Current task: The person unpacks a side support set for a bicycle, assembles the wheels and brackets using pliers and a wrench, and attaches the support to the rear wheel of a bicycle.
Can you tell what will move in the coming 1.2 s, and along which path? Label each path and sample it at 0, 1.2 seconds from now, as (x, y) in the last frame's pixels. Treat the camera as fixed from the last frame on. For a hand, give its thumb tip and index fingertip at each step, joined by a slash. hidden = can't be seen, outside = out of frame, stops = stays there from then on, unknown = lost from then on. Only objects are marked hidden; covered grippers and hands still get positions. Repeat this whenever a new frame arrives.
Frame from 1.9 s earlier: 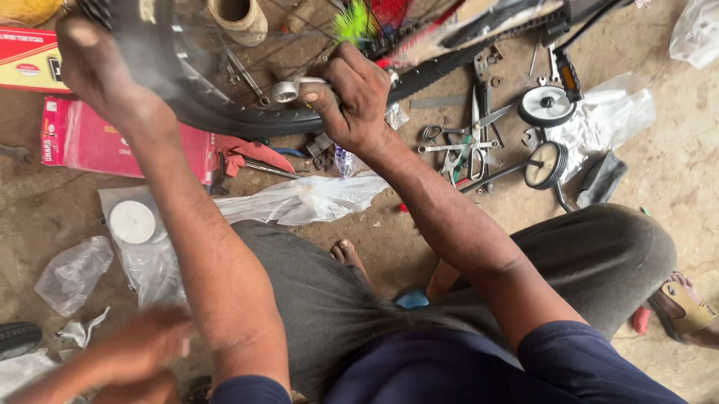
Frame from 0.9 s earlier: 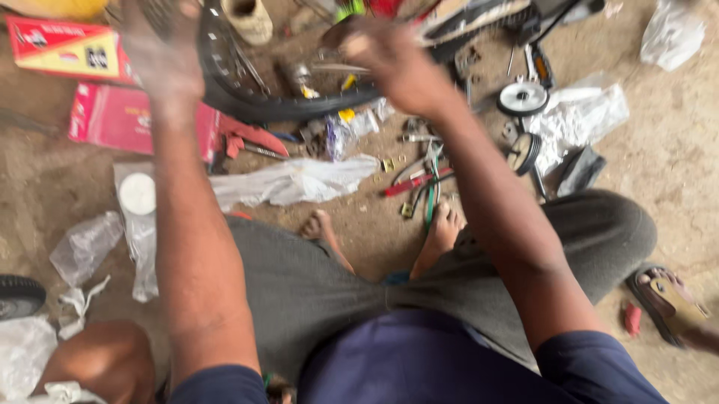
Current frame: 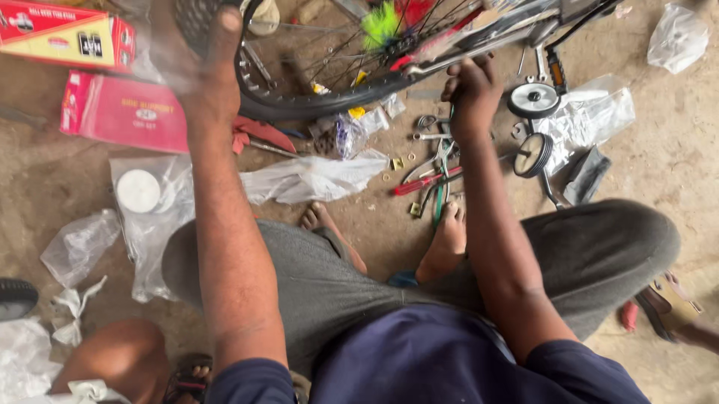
bicycle with black tire and red frame: (359, 45) (373, 53)
left hand: (240, 30)/(192, 0) outside
right hand: (463, 78)/(462, 76) (423, 79)/(404, 90)

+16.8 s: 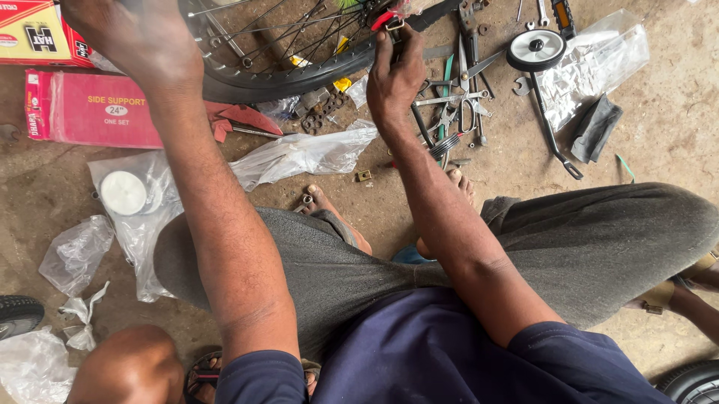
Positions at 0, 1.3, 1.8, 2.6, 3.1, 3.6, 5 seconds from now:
bicycle with black tire and red frame: hidden hidden hidden (329, 10) (307, 10) (317, 6) (319, 12)
training wheel with black bracket arm: (442, 144) (399, 154) (399, 150) (399, 151) (396, 154) (398, 159) (398, 161)
training wheel's brass-colored axle clip: (394, 22) (389, 28) (389, 28) (384, 31) (368, 34) (378, 28) (384, 30)
right hand: (385, 35)/(394, 34) (379, 122)/(396, 130) (378, 119)/(394, 123) (371, 43)/(382, 35) (367, 54)/(374, 42) (372, 47)/(386, 26) (401, 55)/(404, 44)

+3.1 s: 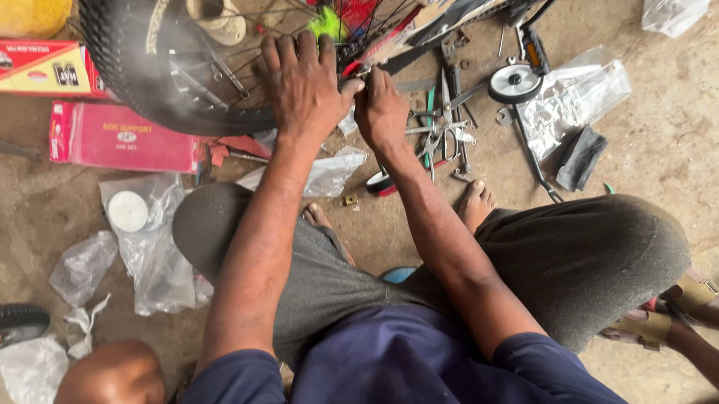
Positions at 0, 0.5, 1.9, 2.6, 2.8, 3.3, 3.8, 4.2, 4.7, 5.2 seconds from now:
bicycle with black tire and red frame: (303, 50) (313, 46) (314, 52) (313, 53) (313, 58) stops
training wheel's brass-colored axle clip: (363, 70) (372, 65) (375, 67) (377, 65) (377, 66) (376, 64) (375, 66) (376, 69) stops
small silver axle nut: hidden hidden hidden hidden hidden hidden (398, 98) (390, 95) (394, 83) (385, 84)
left hand: (360, 87)/(323, 43) (369, 70)/(331, 38) (373, 70)/(337, 37) (373, 70)/(340, 36) (370, 70)/(338, 34) (372, 68)/(337, 32) stops
right hand: (360, 88)/(367, 77) (366, 81)/(378, 63) (392, 88)/(396, 78) (389, 85)/(394, 79) (382, 84)/(388, 79) (385, 81)/(388, 79) (401, 91)/(396, 83) (386, 93)/(392, 83) (394, 85)/(400, 77) (383, 92)/(392, 82)

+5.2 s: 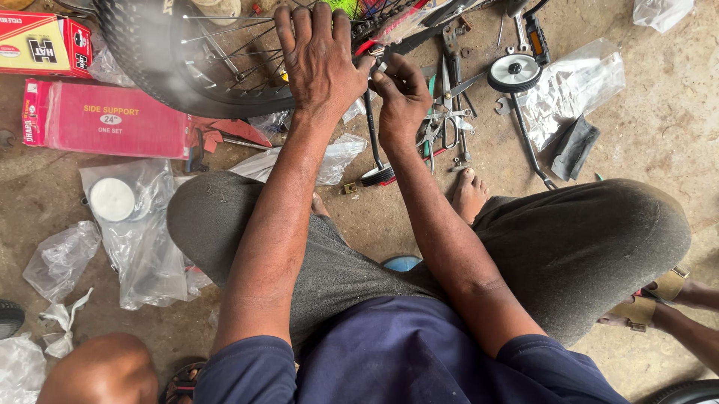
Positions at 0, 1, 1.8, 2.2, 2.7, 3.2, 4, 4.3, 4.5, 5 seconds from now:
training wheel with black bracket arm: (379, 172) (377, 173) (382, 176) (381, 177) (380, 174) (380, 183) (392, 170) (395, 176) (393, 175) (388, 183)
right hand: (379, 74)/(388, 64) (388, 98)/(385, 87) (394, 81)/(390, 64) (376, 62)/(379, 70) (381, 55)/(370, 75) (379, 57)/(370, 69) (370, 78)/(374, 80) (369, 77)/(372, 75) (374, 74)/(378, 64) (382, 59)/(364, 70)

